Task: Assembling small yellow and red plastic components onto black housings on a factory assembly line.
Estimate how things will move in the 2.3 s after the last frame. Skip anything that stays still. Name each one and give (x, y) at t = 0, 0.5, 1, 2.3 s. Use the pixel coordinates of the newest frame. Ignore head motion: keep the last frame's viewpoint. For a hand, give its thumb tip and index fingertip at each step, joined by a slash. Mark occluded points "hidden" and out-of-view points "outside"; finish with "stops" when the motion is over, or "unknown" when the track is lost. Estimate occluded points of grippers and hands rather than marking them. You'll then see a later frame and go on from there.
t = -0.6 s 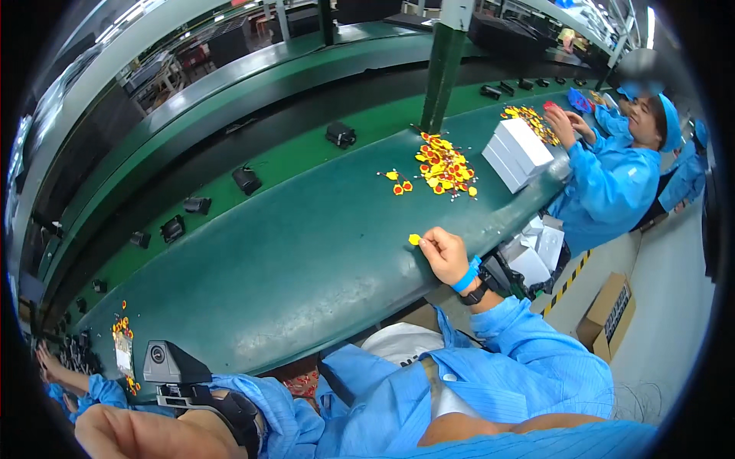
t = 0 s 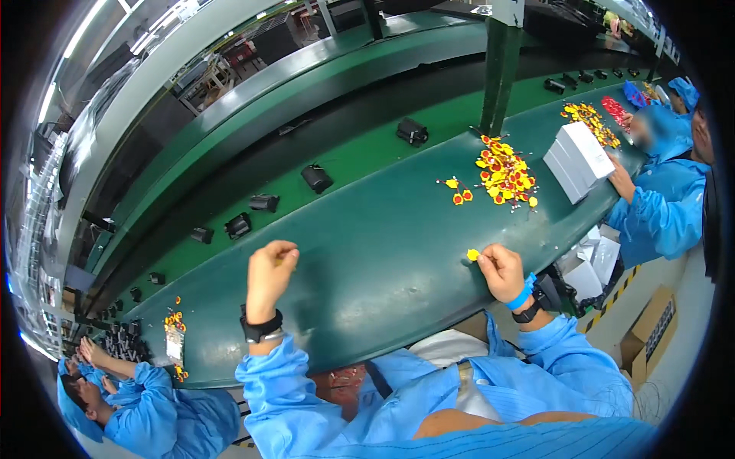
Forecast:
yellow hexagonal plastic piece: (472, 255) (472, 258) (472, 262) (434, 302)
black plastic housing: (264, 203) (264, 203) (290, 184) (428, 297)
left hand: (296, 250)/(296, 247) (267, 206)/(270, 209) (280, 181)/(280, 189) (429, 312)/(425, 307)
right hand: (482, 257)/(486, 261) (482, 260)/(486, 264) (481, 265)/(485, 269) (444, 300)/(446, 306)

